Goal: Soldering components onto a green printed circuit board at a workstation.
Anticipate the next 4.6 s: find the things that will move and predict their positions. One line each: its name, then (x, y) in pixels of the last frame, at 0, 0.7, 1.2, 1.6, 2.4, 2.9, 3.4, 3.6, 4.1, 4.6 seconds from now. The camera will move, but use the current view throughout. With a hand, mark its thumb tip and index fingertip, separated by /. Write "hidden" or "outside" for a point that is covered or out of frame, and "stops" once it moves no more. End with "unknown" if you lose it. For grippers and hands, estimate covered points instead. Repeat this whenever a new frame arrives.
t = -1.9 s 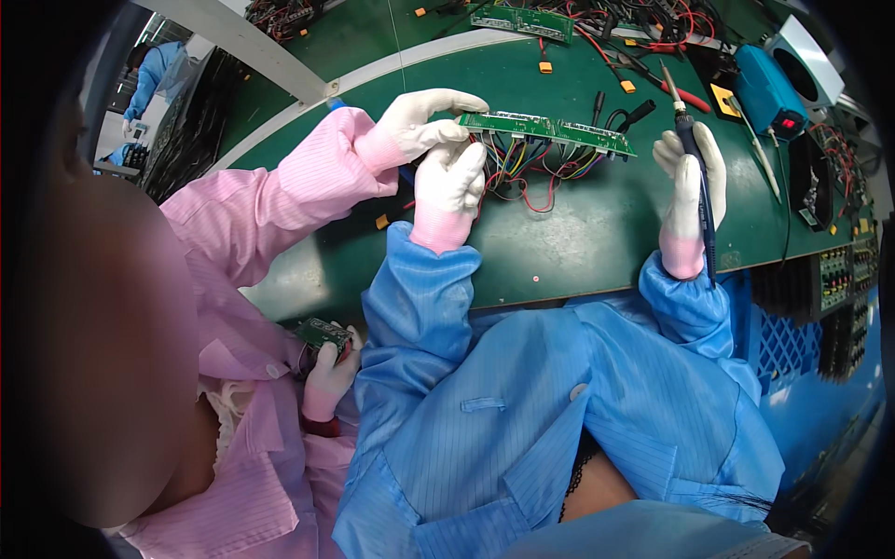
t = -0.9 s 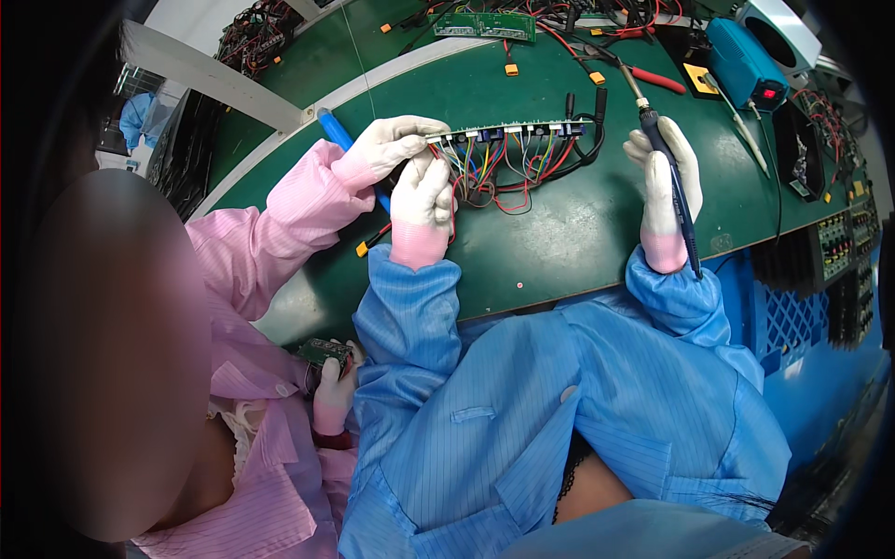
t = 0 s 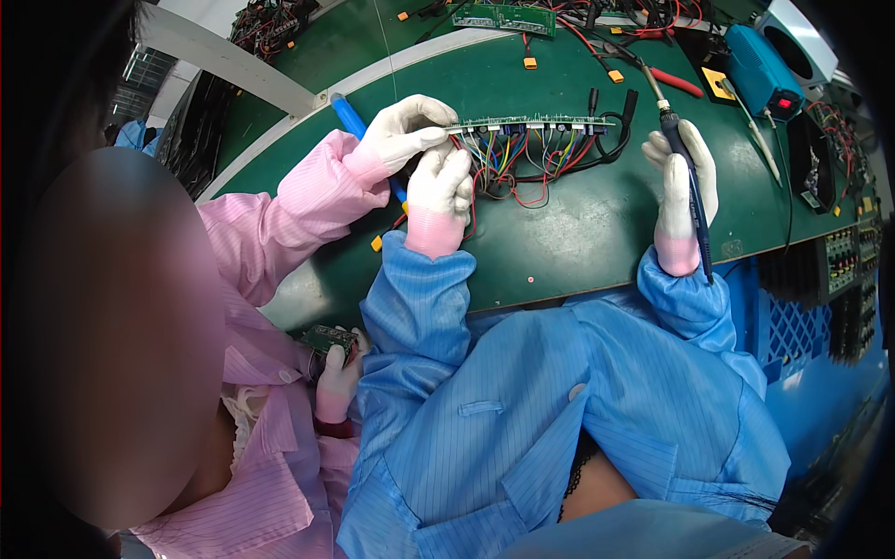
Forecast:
long green circuit board with wires: (531, 126) (528, 123) (529, 121) (531, 123) (575, 133) (577, 134) (564, 138) (560, 140) (555, 146) (566, 144)
left hand: (463, 156)/(466, 146) (462, 154)/(465, 142) (462, 153)/(467, 143) (464, 155)/(469, 143) (510, 158)/(507, 127) (510, 157)/(504, 124) (494, 158)/(481, 121) (489, 160)/(478, 125) (486, 163)/(477, 130) (505, 166)/(487, 123)

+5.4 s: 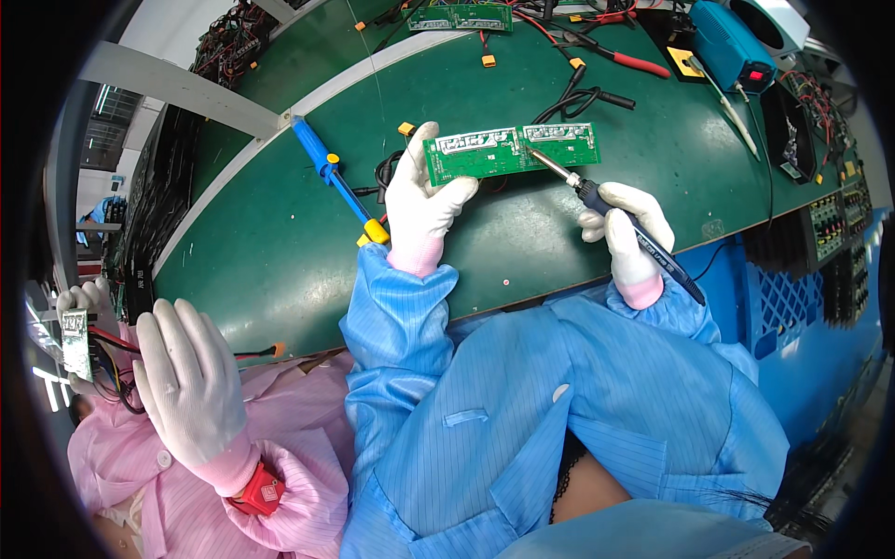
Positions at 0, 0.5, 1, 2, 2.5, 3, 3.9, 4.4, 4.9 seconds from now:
long green circuit board with wires: (515, 151) (515, 151) (513, 150) (512, 151) (505, 136) (505, 131) (504, 137) (505, 145) (502, 148)
dark blue soldering iron: (615, 214) (609, 216) (607, 209) (636, 187) (590, 133) (586, 134) (588, 143) (584, 157) (579, 167)
left hand: (470, 189)/(431, 134) (475, 191)/(438, 135) (475, 188)/(446, 136) (470, 189)/(442, 138) (447, 155)/(439, 117) (441, 136)/(431, 109) (444, 145)/(432, 116) stops
right hand: (610, 210)/(606, 185) (606, 212)/(600, 187) (604, 209)/(599, 183) (638, 190)/(630, 158) (565, 169)/(566, 110) (559, 169)/(565, 111) (558, 180)/(564, 121) (553, 196)/(560, 136) (549, 203)/(555, 146)

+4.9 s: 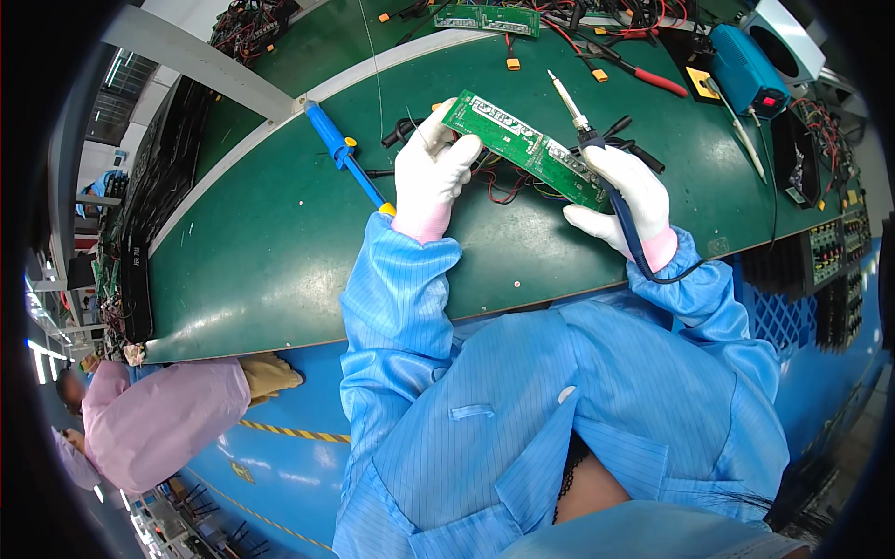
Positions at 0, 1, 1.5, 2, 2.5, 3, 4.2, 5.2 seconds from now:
long green circuit board with wires: (531, 151) (521, 199) (536, 147) (566, 167) (584, 152) (594, 156) (599, 160) (623, 176)
dark blue soldering iron: (606, 176) (619, 174) (712, 195) (612, 122) (658, 130) (645, 98) (618, 96) (619, 113)
thin solder wire: (410, 116) (398, 144) (428, 138) (463, 133) (503, 128) hidden (303, 234) hidden
left hand: (473, 144)/(460, 109) (448, 178)/(428, 152) (487, 148)/(474, 136) (564, 195)/(529, 157) (510, 166)/(516, 156) (553, 252)/(552, 218) (368, 275)/(357, 259) (353, 290)/(346, 276)
right hand: (572, 209)/(585, 154) (583, 226)/(605, 159) (641, 221)/(702, 167) (567, 154)/(605, 86) (612, 151)/(650, 97) (609, 99)/(619, 53) (617, 111)/(609, 77) (607, 127)/(609, 93)

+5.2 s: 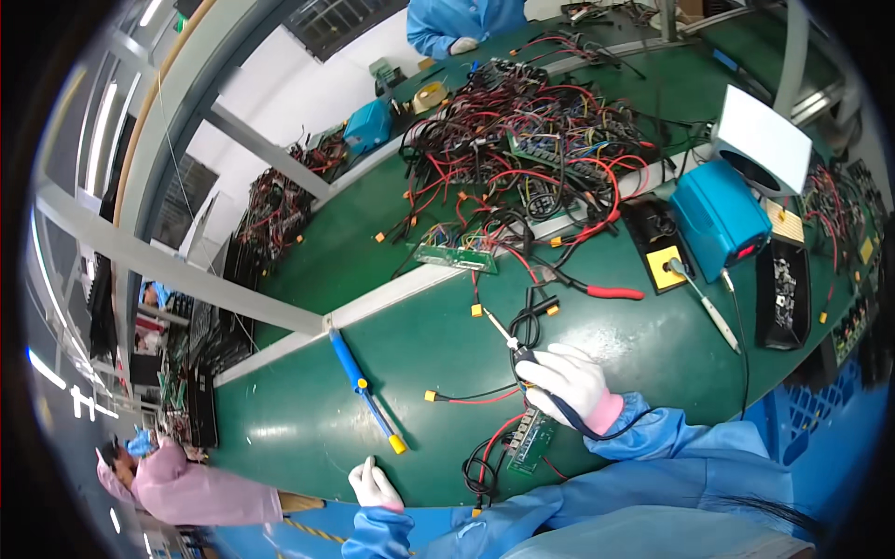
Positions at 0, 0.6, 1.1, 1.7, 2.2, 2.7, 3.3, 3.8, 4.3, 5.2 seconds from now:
long green circuit board with wires: (533, 437) (535, 436) (529, 429) (512, 379) (508, 369) (504, 399) (473, 437) (470, 441) (466, 443) (467, 459)
dark blue soldering iron: (540, 375) (536, 376) (538, 380) (528, 359) (520, 343) (532, 368) (504, 418) (505, 418) (494, 432) (426, 406)
thin solder wire: hidden hidden hidden (352, 443) (345, 433) (431, 410) (416, 394) (415, 406) (413, 405) (401, 389)
left hand: (377, 472)/(373, 460) (375, 470)/(371, 459) (386, 465)/(384, 453) (385, 465)/(376, 455) (388, 452)/(383, 442) (464, 398)/(468, 374) (429, 413)/(432, 387) (424, 423)/(424, 396) (423, 421)/(424, 395) (437, 418)/(426, 396)
right hand: (532, 385)/(525, 364) (529, 396)/(516, 379) (541, 425)/(526, 379) (494, 369)/(484, 336) (507, 348)/(497, 324) (520, 364)/(507, 340) (487, 430)/(481, 406) (488, 433)/(482, 406) (481, 443)/(467, 423) (418, 420)/(386, 388)

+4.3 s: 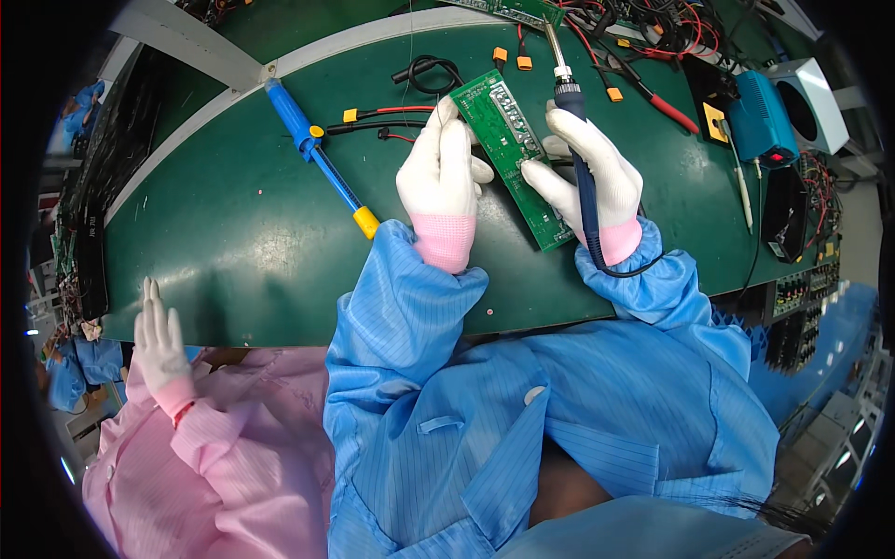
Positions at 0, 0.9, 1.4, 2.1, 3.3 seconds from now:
long green circuit board with wires: (516, 162) (521, 183) (532, 165) (563, 145) (547, 172)
dark blue soldering iron: (578, 140) (515, 73) (567, 70) (598, 92) (585, 102)
thin solder wire: (438, 110) (421, 90) (468, 63) (422, 56) (430, 57)
left hand: (455, 129)/(450, 104) (465, 135)/(455, 104) (463, 129)/(474, 122) (509, 153)/(524, 145) (480, 153)/(492, 145)
right hand: (535, 166)/(555, 116) (472, 108)/(474, 30) (507, 111)/(537, 39) (555, 143)/(584, 68) (532, 145)/(567, 75)

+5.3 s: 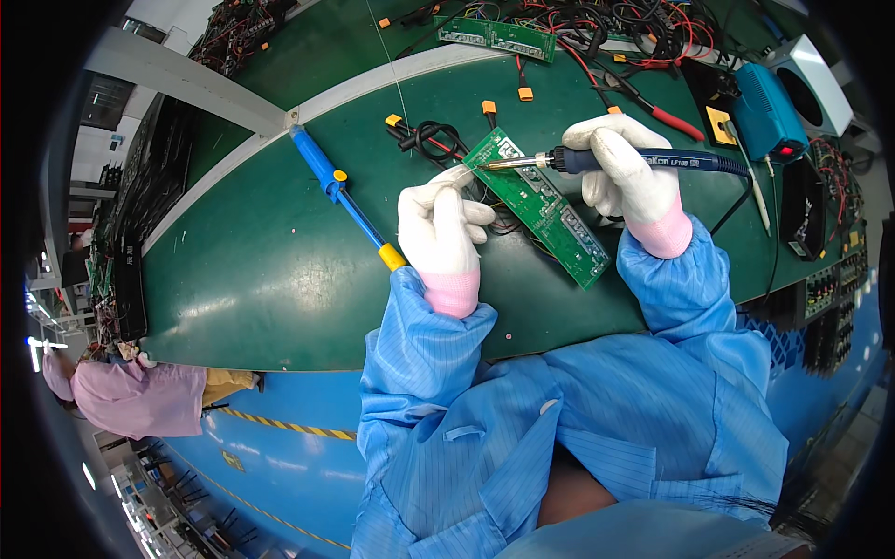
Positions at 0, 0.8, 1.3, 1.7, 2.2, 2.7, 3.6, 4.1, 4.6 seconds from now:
long green circuit board with wires: (540, 208) (539, 209) (542, 211) (537, 197) (536, 200) (543, 185) (521, 185) stops
dark blue soldering iron: (601, 161) (598, 163) (619, 164) (601, 205) (591, 214) (602, 200) (652, 198) (628, 201) (622, 210)
thin solder wire: (404, 112) (404, 112) (415, 113) (422, 119) (424, 115) (434, 112) (423, 162) stops
left hand: (442, 191)/(449, 183) (445, 190)/(449, 183) (445, 193)/(453, 183) (440, 187)/(449, 176) (443, 187)/(450, 176) (477, 193)/(483, 189) (480, 213)/(485, 207) stops
right hand: (598, 137)/(568, 142) (592, 138)/(566, 144) (617, 146)/(587, 142) (566, 255)/(582, 186) (555, 266)/(573, 201) (568, 244)/(586, 179) (653, 181)/(623, 165) (629, 186)/(603, 176) (623, 196)/(599, 183)

